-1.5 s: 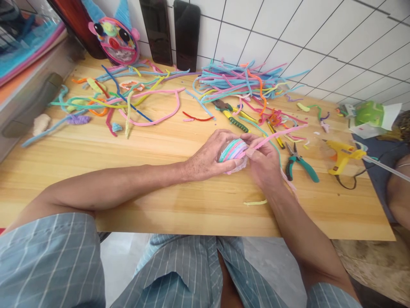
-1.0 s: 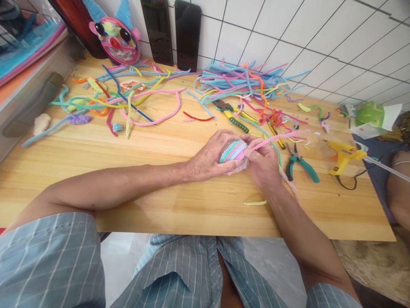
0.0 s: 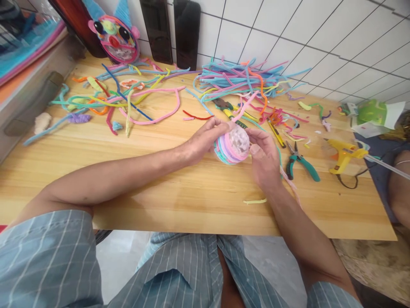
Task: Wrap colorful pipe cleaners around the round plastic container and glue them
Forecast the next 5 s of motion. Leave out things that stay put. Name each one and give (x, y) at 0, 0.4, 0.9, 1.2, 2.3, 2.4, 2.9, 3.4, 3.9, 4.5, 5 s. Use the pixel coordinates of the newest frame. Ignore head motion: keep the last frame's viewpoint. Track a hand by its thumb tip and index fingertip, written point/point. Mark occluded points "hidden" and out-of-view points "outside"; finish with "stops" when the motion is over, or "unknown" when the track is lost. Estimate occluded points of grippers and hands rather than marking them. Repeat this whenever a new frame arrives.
round plastic container wrapped in pipe cleaners: (232, 145) (230, 146) (238, 143) (239, 140) (237, 147) (236, 148) (235, 149) (237, 148) (231, 147) stops
long pink pipe cleaner: (242, 111) (239, 112) (239, 68) (264, 110) (257, 132) (257, 132) (261, 129) (280, 124) (268, 122) (258, 131) (261, 132)
left hand: (237, 124)/(229, 132) (241, 121)/(230, 138) (239, 124)/(233, 127) (243, 170)/(242, 118) (242, 164)/(238, 127) (238, 170)/(240, 125) (239, 168)/(244, 132) (240, 168)/(241, 134) (232, 161)/(236, 132) (226, 157)/(229, 129) unknown
right hand: (249, 146)/(250, 134) (236, 153)/(244, 138) (237, 150)/(249, 132) (244, 145)/(249, 132) (240, 146)/(243, 133) (240, 145)/(243, 133) (242, 145)/(245, 131) (251, 145)/(253, 131) (237, 145)/(239, 135) (315, 148)/(305, 153) (329, 168)/(335, 170)

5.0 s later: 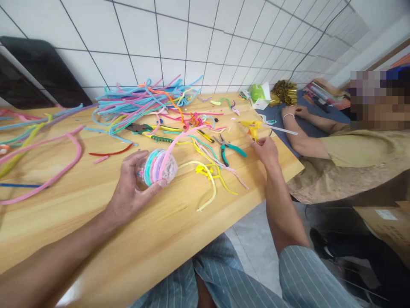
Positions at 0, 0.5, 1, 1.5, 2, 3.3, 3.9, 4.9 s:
long pink pipe cleaner: (177, 143) (178, 143) (181, 148) (181, 130) (184, 127) (178, 135) (203, 145) (184, 137)
right hand: (249, 142)/(254, 141) (244, 137)/(257, 136) (179, 131)/(181, 143) (171, 118)/(179, 128) (179, 113)/(182, 120) (154, 165)/(165, 159) (162, 168)/(166, 168) (157, 163)/(165, 159)

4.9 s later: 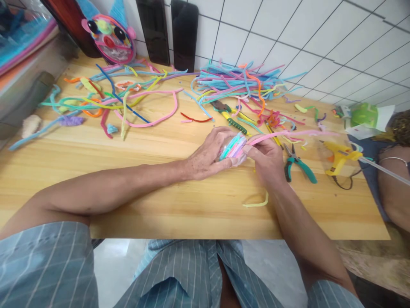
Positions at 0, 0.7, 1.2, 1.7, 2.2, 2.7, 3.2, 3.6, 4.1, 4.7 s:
long pink pipe cleaner: (285, 133) (295, 138) (291, 137) (297, 142) (288, 139) (297, 138) (283, 130) (286, 133) (285, 135) (279, 136)
left hand: (235, 164)/(241, 137) (238, 160)/(238, 138) (235, 160)/(243, 138) (237, 161)/(238, 140) (234, 161)/(238, 140) (237, 164)/(239, 142) (235, 164)/(236, 143) (236, 165)/(239, 142) (239, 164)/(235, 142) (236, 163)/(240, 142)

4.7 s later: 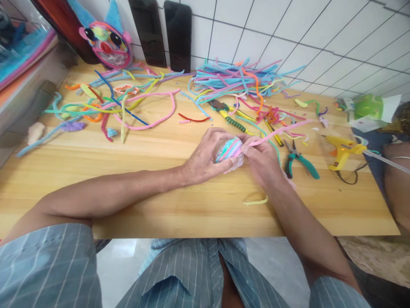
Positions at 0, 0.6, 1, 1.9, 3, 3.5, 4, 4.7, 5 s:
long pink pipe cleaner: (277, 132) (278, 133) (270, 132) (270, 133) (271, 136) (268, 136) (264, 138) (272, 142) (270, 140)
left hand: (234, 161)/(237, 140) (235, 159)/(233, 142) (232, 158)/(230, 141) (235, 160)/(231, 143) (234, 162)/(230, 144) (236, 159)/(230, 143) (235, 152)/(231, 144) (236, 157)/(233, 146) (237, 159)/(242, 144)

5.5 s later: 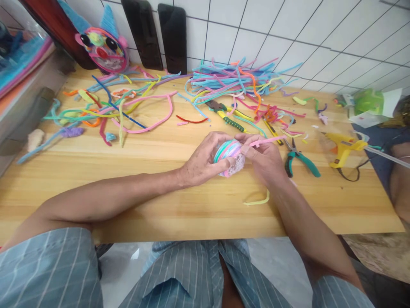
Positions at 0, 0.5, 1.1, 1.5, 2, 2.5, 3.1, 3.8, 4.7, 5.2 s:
long pink pipe cleaner: (263, 141) (263, 147) (258, 145) (261, 145) (260, 150) (259, 151) (255, 148) stops
left hand: (234, 161)/(235, 142) (234, 159)/(230, 143) (234, 162)/(228, 144) (234, 162)/(226, 146) (234, 164)/(227, 147) (235, 164)/(234, 145) stops

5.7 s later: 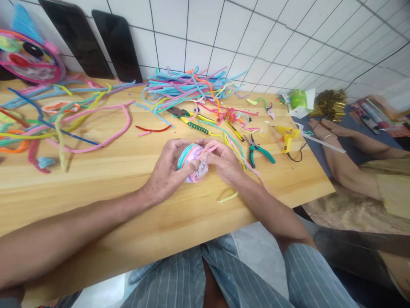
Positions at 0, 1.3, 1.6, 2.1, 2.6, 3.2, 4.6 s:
long pink pipe cleaner: (209, 151) (207, 151) (208, 151) (206, 181) stops
right hand: (196, 156)/(203, 155) (199, 154)/(206, 154) (198, 153)/(206, 155) (195, 154)/(202, 155) (197, 155)/(205, 157) (199, 153)/(205, 156) (197, 151)/(199, 144)

